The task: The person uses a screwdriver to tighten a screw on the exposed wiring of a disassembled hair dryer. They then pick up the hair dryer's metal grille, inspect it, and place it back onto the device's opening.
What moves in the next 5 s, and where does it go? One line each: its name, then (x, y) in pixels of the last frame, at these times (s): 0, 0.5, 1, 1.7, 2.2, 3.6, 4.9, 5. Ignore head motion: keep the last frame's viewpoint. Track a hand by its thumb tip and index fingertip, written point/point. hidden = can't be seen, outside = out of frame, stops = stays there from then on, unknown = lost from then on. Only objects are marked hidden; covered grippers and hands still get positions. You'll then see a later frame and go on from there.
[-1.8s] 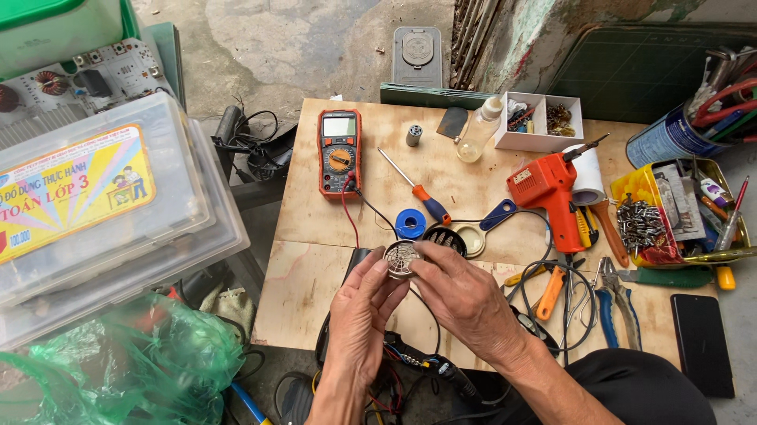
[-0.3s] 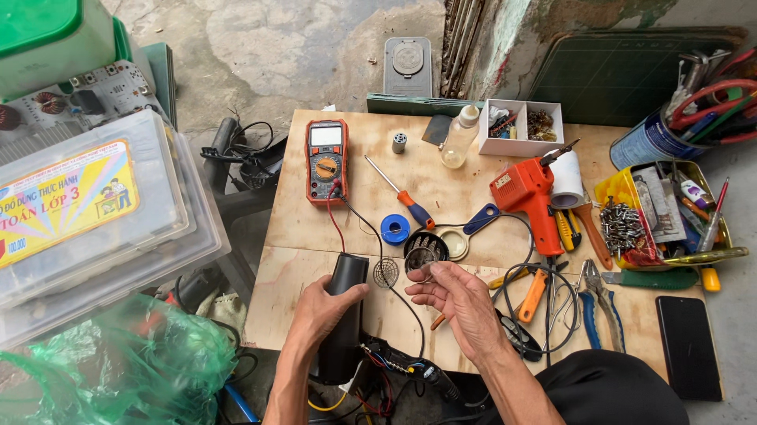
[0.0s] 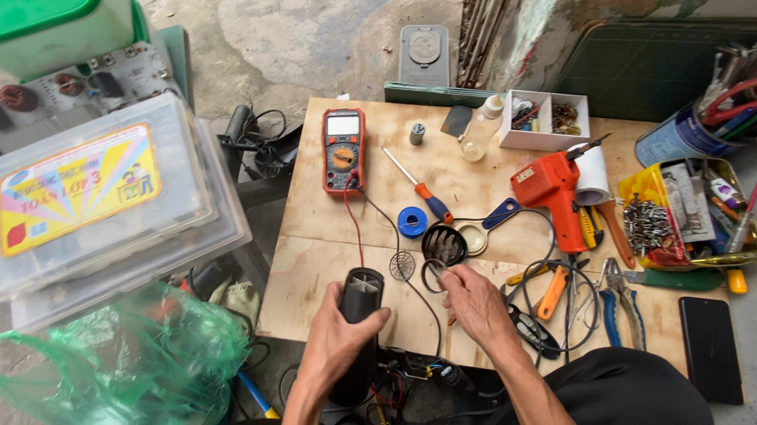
black hair dryer body: (357, 334) (344, 339) (331, 356) (330, 350) (351, 321) (345, 336) (350, 343) (350, 344)
round metal grille: (402, 266) (402, 266) (402, 266) (397, 286) (392, 305) (353, 306) (357, 299) (357, 299)
thin black retaining ring: (434, 276) (455, 284) stops
left hand: (388, 310)/(362, 298) (383, 343)/(365, 314) (355, 330)/(360, 292) (352, 314)/(349, 294) (378, 322)/(361, 289) (376, 325)/(356, 280) (340, 314)/(354, 271) (342, 314)/(353, 271)
right hand: (444, 275)/(440, 292) (446, 268)/(440, 263) (338, 338)/(338, 291) (409, 267)/(393, 247) (409, 306)/(401, 286) (360, 334)/(359, 291) (366, 320)/(375, 283) (367, 318)/(376, 283)

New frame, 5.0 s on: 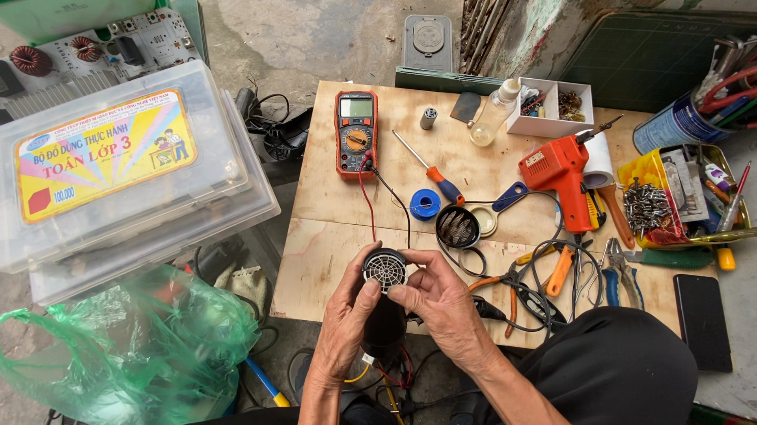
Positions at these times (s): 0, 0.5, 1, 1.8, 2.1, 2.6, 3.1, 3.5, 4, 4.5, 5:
black hair dryer body: (383, 312) (385, 313) (385, 311) (388, 309) (389, 336) (384, 344) (385, 343) (375, 342) (389, 328) (386, 326) (391, 331)
round metal grille: (383, 272) (383, 268) (385, 267) (387, 287) (389, 258) (374, 262) (364, 264) (377, 272) (390, 293) (385, 293) (392, 301)
left hand: (375, 282)/(379, 245) (386, 284)/(378, 241) (385, 282)/(381, 245) (404, 310)/(393, 274) (422, 287)/(396, 290) (403, 287)/(380, 302) (398, 278)/(382, 298) (391, 313)/(390, 292) (410, 324)/(384, 265) (408, 322)/(380, 268) (414, 328)/(370, 292)
right hand: (393, 291)/(399, 258) (394, 283)/(393, 253) (396, 284)/(395, 256) (392, 309)/(383, 262) (398, 268)/(386, 249) (414, 252)/(396, 251) (403, 253)/(387, 260) (380, 373)/(370, 329) (388, 317)/(393, 273) (386, 315)/(395, 261) (392, 323)/(402, 262)

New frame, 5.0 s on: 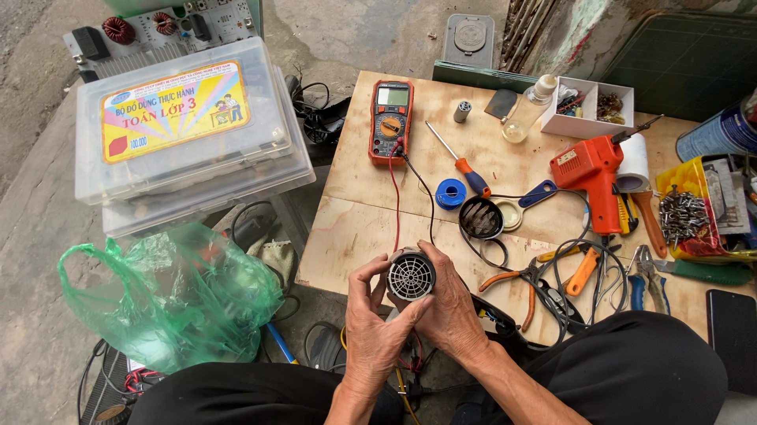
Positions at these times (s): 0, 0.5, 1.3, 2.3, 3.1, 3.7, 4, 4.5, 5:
black hair dryer body: (407, 305) (407, 309) (410, 306) (402, 300) (403, 299) (411, 285) (404, 292) (390, 295) (389, 297)
round metal grille: (410, 276) (411, 282) (413, 279) (404, 272) (405, 273) (427, 234) (401, 217) (379, 231) (376, 234)
left hand: (429, 301)/(390, 265) (425, 305)/(396, 277) (430, 306)/(396, 273) (423, 296)/(382, 265) (421, 300)/(372, 266) (403, 270)/(387, 248) (410, 278)/(414, 270) (387, 261)/(394, 278) (385, 261)/(394, 277)
right hand: (408, 300)/(423, 243) (394, 298)/(421, 248) (395, 307)/(424, 244) (393, 302)/(412, 242) (392, 301)/(419, 240) (416, 261)/(416, 220) (412, 228)/(415, 191) (471, 239)/(471, 228) (475, 236)/(474, 221)

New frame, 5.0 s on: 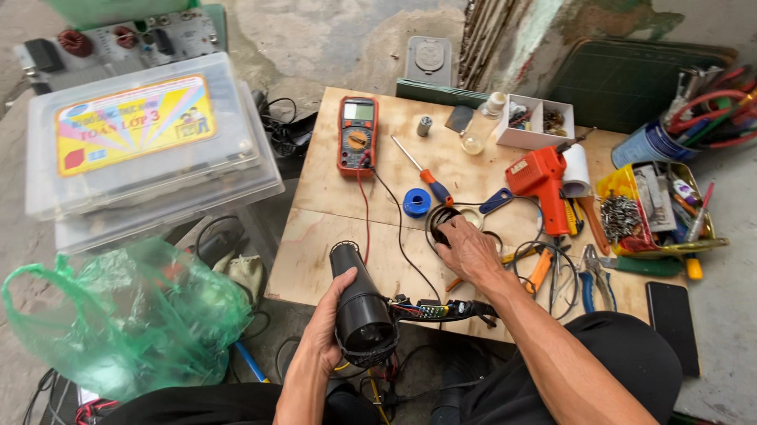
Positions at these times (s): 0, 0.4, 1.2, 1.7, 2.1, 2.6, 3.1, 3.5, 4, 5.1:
round metal grille: (344, 246) (342, 247) (350, 246) (351, 245) (351, 245) (350, 245) (352, 246) (352, 246) (352, 246) (333, 257)
black slotted hair dryer cap: (445, 224) (445, 214) (447, 224) (448, 221) (447, 228) (443, 228) (443, 228) (439, 228) (426, 240) (440, 316)
right hand: (440, 244)/(439, 230) (454, 224)/(448, 232) (457, 245)/(454, 234) (454, 256)/(471, 222) (458, 247)/(457, 226) (453, 250)/(450, 241) (451, 253)/(449, 242) (447, 258)/(448, 244) (437, 268)/(437, 258) (464, 292)/(454, 290)

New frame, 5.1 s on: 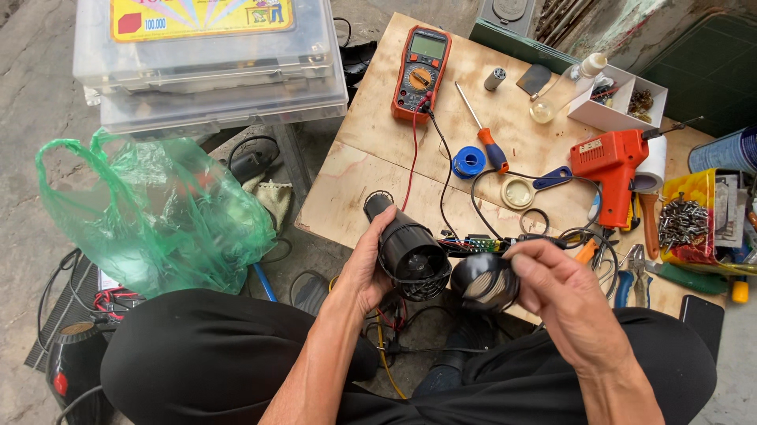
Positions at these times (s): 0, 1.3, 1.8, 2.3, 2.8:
black hair dryer body: (406, 246) (402, 245) (400, 254) (397, 223) (393, 188)
round metal grille: (377, 198) (376, 203) (400, 184) (405, 156) (419, 134)
black slotted hair dryer cap: (485, 281) (585, 226) (477, 196) (498, 194) (502, 189)
left hand: (394, 207)/(410, 227) (387, 202)/(403, 227) (411, 228)/(414, 242) (413, 199)/(406, 210) (393, 122)/(372, 130)
right hand: (519, 262)/(507, 258) (647, 225)/(637, 228) (476, 210)/(483, 219) (510, 201)/(512, 183) (535, 222)/(530, 200)

